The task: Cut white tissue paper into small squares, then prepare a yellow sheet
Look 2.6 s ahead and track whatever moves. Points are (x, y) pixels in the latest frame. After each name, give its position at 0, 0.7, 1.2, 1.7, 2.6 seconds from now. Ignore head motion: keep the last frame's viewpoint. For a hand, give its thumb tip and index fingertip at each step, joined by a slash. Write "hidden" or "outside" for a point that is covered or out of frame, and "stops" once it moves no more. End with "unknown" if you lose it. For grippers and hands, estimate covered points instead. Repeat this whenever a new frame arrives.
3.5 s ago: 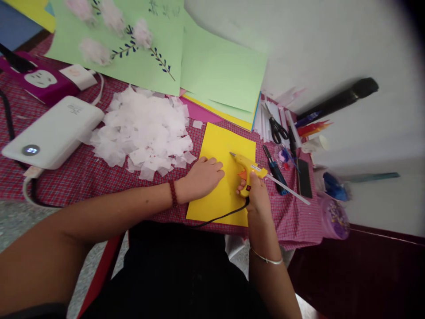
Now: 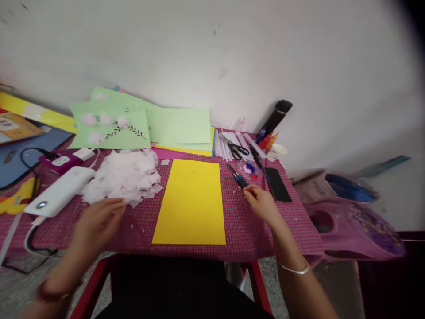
left hand: (117, 221)/(121, 212) (203, 225)/(212, 209) (204, 222)/(213, 209) (201, 220)/(210, 210) (199, 224)/(208, 214)
right hand: (245, 192)/(242, 193) (238, 188)/(233, 187) (262, 170)/(257, 170) (246, 167)/(242, 168) (243, 147)/(243, 144)

